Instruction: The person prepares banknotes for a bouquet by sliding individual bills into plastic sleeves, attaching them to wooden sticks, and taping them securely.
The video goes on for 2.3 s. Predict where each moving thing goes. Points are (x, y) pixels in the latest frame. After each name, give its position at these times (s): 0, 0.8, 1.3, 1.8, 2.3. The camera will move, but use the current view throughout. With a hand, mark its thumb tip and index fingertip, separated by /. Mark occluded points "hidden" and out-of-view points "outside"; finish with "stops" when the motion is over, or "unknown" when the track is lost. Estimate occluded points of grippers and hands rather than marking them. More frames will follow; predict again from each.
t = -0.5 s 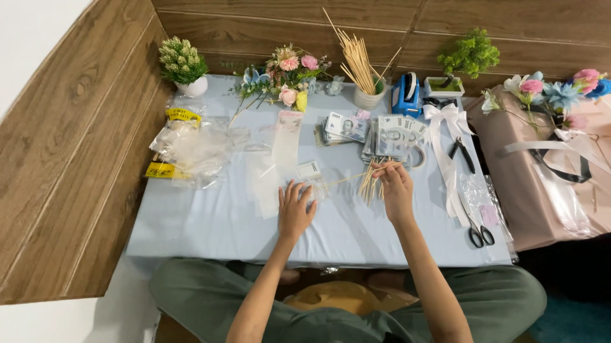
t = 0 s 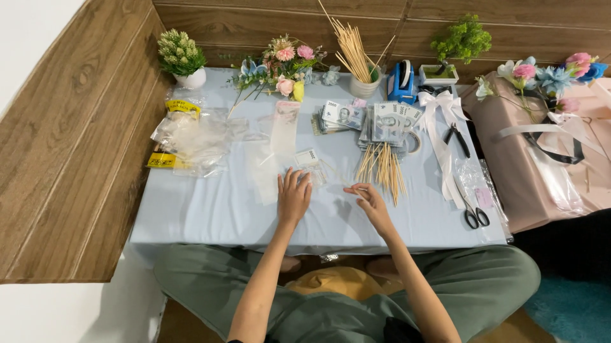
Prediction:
thin wooden stick: (338, 174) (320, 193) stops
right hand: (357, 202)/(353, 187) (333, 215)/(330, 210) (324, 201)/(327, 198) stops

